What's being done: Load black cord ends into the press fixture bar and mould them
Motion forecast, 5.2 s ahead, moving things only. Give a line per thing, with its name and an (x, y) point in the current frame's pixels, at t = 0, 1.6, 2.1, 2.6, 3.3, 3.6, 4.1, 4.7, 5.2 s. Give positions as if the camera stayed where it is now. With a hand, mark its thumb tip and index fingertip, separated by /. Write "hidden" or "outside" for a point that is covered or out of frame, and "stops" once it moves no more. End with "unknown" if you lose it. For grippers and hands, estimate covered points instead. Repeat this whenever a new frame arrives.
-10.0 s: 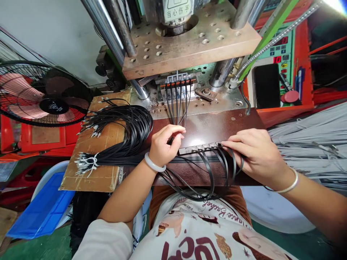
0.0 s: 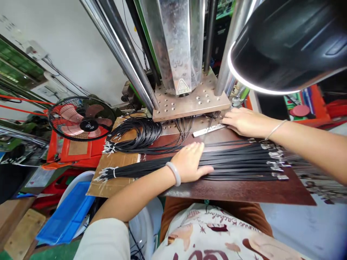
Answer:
slotted metal fixture bar: (209, 130) (214, 130) (214, 130) (210, 130) (227, 125) stops
long straight bundle of black cords: (201, 164) (208, 162) (197, 164) (199, 165) (203, 165) (203, 165) (205, 163) stops
left hand: (215, 179)/(205, 149) (130, 162)/(132, 150) (130, 162)/(131, 150) (174, 173)/(183, 162) (213, 164)/(209, 148) (209, 153)/(204, 149) (221, 149)/(212, 148) (231, 146)/(224, 146) (223, 144)/(220, 145)

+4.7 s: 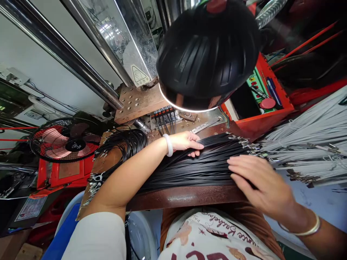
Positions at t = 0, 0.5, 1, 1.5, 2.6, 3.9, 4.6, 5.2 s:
slotted metal fixture bar: (203, 126) (203, 126) (203, 126) (200, 129) (187, 158) (191, 155) (188, 156) (188, 156)
small bunch of black cords: hidden hidden hidden (193, 141) (167, 142) (189, 179) stops
left hand: (206, 148)/(201, 149) (200, 146)/(197, 149) (199, 156)/(197, 151) (190, 142)/(193, 138) (182, 131)/(183, 129) (185, 160)/(188, 161) (174, 155)/(180, 154) (175, 157)/(181, 158)
right hand: (231, 171)/(224, 162) (227, 134)/(221, 126) (216, 134)/(209, 131) (208, 138)/(205, 136) (180, 141)/(185, 142) (197, 153)/(192, 151) (197, 156)/(194, 157) (197, 158)/(198, 163)

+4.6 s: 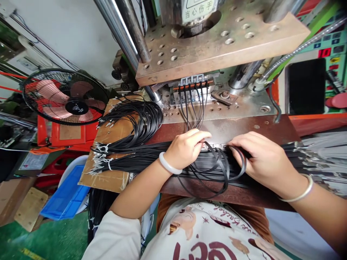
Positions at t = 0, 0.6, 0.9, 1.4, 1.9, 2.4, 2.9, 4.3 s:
slotted metal fixture bar: (216, 146) (215, 146) (220, 145) (221, 140) stops
small bunch of black cords: (217, 172) (215, 173) (216, 172) (218, 167) (221, 162) (221, 162) (221, 162) (225, 163)
left hand: (201, 142)/(209, 142) (200, 144)/(206, 147) (206, 147)/(206, 150) (205, 143)/(207, 138) (190, 137)/(197, 126) (142, 120)/(143, 116) (149, 123)/(151, 120) (154, 127)/(156, 122)
right hand: (232, 149)/(228, 149) (230, 151)/(228, 157) (242, 144)/(234, 142) (253, 140)/(244, 142) (279, 133)/(271, 133) (288, 146)/(294, 148) (270, 139)/(273, 143) (267, 132)/(255, 133)

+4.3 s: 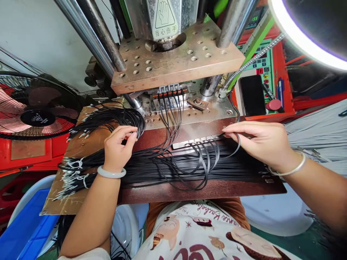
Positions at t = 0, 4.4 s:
slotted metal fixture bar: (198, 141) (171, 102)
small bunch of black cords: (204, 162) (175, 130)
left hand: (136, 134)/(138, 130) (154, 109)/(165, 99)
right hand: (232, 132)/(223, 133) (184, 104)/(174, 98)

